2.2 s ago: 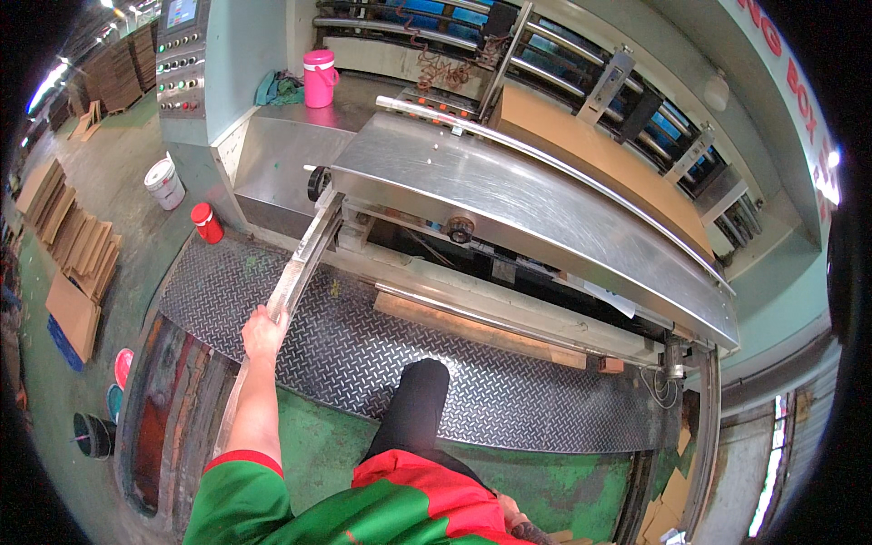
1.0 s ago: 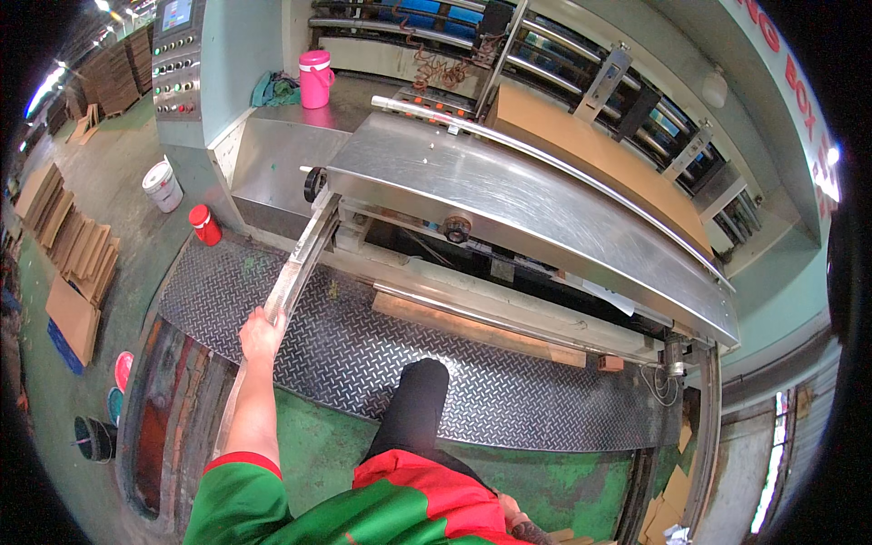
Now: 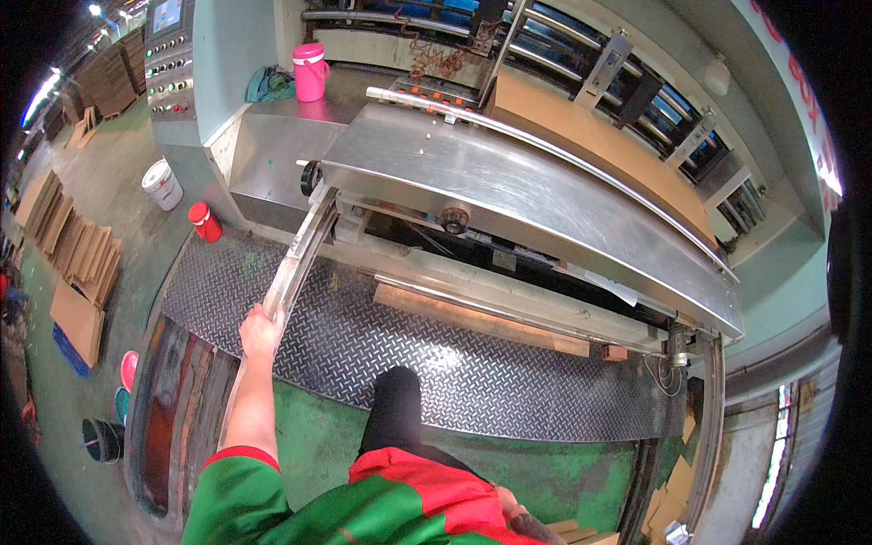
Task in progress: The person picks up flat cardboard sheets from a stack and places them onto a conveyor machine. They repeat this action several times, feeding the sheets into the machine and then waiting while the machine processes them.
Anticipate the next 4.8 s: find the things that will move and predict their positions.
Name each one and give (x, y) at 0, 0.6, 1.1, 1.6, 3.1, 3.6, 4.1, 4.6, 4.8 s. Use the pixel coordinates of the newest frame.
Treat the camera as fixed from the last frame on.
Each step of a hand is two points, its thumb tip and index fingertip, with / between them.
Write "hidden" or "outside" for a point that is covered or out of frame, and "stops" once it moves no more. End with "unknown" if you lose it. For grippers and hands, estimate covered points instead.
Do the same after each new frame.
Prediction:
left hand: (279, 307)/(260, 315) (280, 309)/(262, 317) (284, 309)/(265, 319) (284, 310)/(267, 316) (300, 253)/(276, 239) (315, 251)/(293, 238) stops
right hand: (477, 495)/(481, 482) (475, 500)/(470, 497) (438, 451)/(442, 452) (450, 473)/(457, 472) (468, 358)/(484, 355) (484, 366)/(494, 366) (475, 359)/(485, 362) (465, 354)/(476, 354) (468, 354)/(478, 354)

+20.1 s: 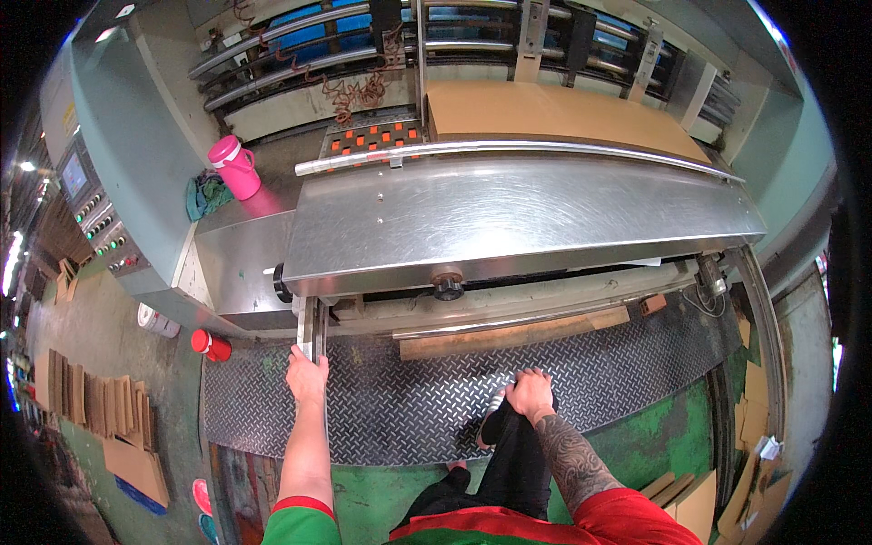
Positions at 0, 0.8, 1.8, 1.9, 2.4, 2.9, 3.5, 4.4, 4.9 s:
right hand: (509, 387)/(518, 382) (510, 386)/(519, 381) (507, 389)/(517, 383) (507, 389)/(517, 384) (519, 380)/(530, 374) (525, 365)/(534, 364) (518, 374)/(528, 371) (521, 391)/(530, 388) (509, 395)/(522, 392)

